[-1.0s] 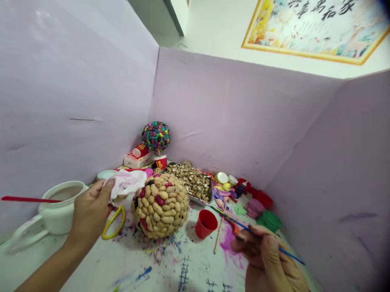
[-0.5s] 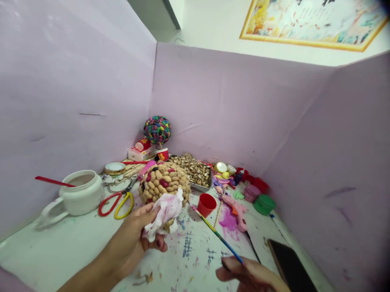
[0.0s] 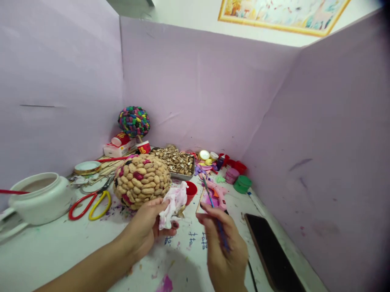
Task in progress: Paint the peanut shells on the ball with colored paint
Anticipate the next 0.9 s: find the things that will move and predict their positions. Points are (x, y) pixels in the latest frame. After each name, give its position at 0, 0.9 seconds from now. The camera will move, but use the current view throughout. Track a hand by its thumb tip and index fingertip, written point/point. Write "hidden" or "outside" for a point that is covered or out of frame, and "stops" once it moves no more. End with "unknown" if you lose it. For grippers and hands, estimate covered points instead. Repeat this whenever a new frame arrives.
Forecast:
crumpled white tissue with pink stains: (152, 215) (178, 227)
thin blue paintbrush: (213, 207) (193, 151)
right hand: (207, 221)/(205, 212) (189, 155)/(191, 154)

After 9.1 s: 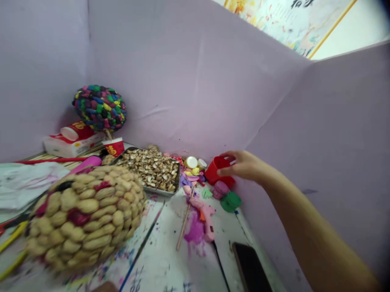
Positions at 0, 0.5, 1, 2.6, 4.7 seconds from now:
thin blue paintbrush: hidden (128, 258) (212, 258) (234, 289) (179, 264)
red plastic cup with blue paint: (218, 170) (162, 256) (162, 256) outside (162, 265)
right hand: (218, 173)/(219, 160) (159, 274)/(170, 221) (183, 274)/(184, 271) (222, 272)/(208, 254) (155, 280)/(170, 237)

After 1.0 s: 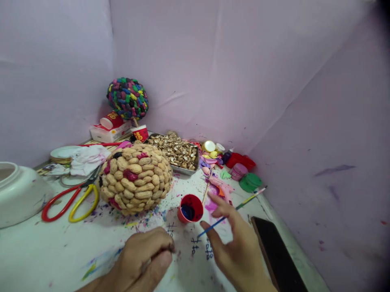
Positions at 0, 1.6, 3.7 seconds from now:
thin blue paintbrush: (232, 213) (251, 231) (203, 221)
red plastic cup with blue paint: (190, 209) (180, 238) (188, 219)
white ceramic teapot: (19, 195) (19, 195) (45, 221)
left hand: (172, 253)/(174, 266) (173, 247)/(173, 227) outside
right hand: (207, 223)/(208, 218) (241, 221)/(228, 210) (184, 228)/(193, 203)

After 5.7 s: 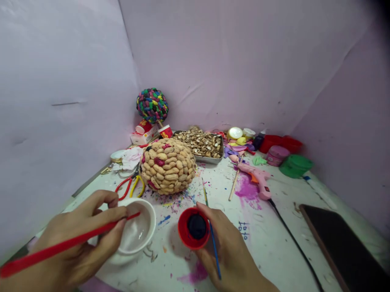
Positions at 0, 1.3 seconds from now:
thin blue paintbrush: (211, 230) (202, 237)
red plastic cup with blue paint: (194, 228) (185, 231)
long red plastic spoon: (70, 243) (176, 233)
left hand: (123, 218)/(134, 214) (157, 222)/(159, 228)
right hand: (197, 241)/(195, 206) (189, 249)/(185, 212)

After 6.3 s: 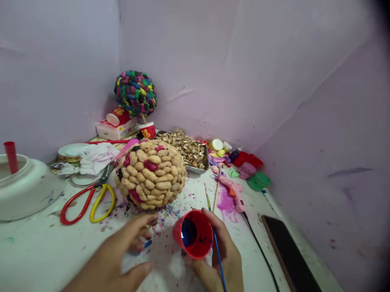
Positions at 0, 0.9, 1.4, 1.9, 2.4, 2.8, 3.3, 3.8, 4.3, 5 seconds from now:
thin blue paintbrush: (215, 237) (242, 227) (222, 232) (224, 236) (225, 238) (226, 241) (228, 235) (227, 230) (223, 237) (229, 240)
left hand: (153, 257)/(157, 219) (189, 241)/(196, 219) (193, 242)/(198, 223) (192, 243)/(198, 223) (191, 243)/(198, 226) (191, 242)/(199, 224) (190, 244)/(200, 226) (190, 244)/(200, 225) (191, 244)/(199, 226) (183, 247)/(199, 223)
right hand: (182, 249)/(199, 214) (227, 222)/(221, 233) (212, 229)/(205, 235) (212, 232)/(205, 239) (213, 233)/(204, 239) (214, 237)/(207, 245) (215, 233)/(207, 241) (220, 231)/(208, 229) (218, 234)/(207, 236) (223, 238)/(213, 241)

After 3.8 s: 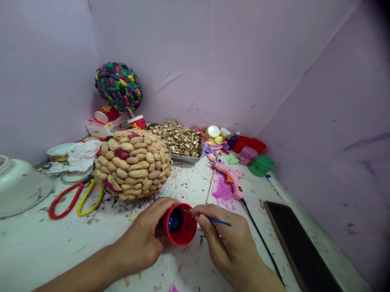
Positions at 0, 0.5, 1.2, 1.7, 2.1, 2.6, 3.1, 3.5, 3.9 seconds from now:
thin blue paintbrush: (207, 217) (202, 224) (208, 227) (205, 227) (203, 230) (199, 233) (205, 223) (202, 227) (209, 226)
right hand: (199, 218)/(187, 217) (196, 222)/(185, 224) (201, 226)/(191, 230) (197, 226)/(188, 232) (195, 226)/(185, 234) (194, 231)/(182, 233) (197, 223)/(186, 227) (196, 225)/(186, 229) (202, 226)/(192, 234)

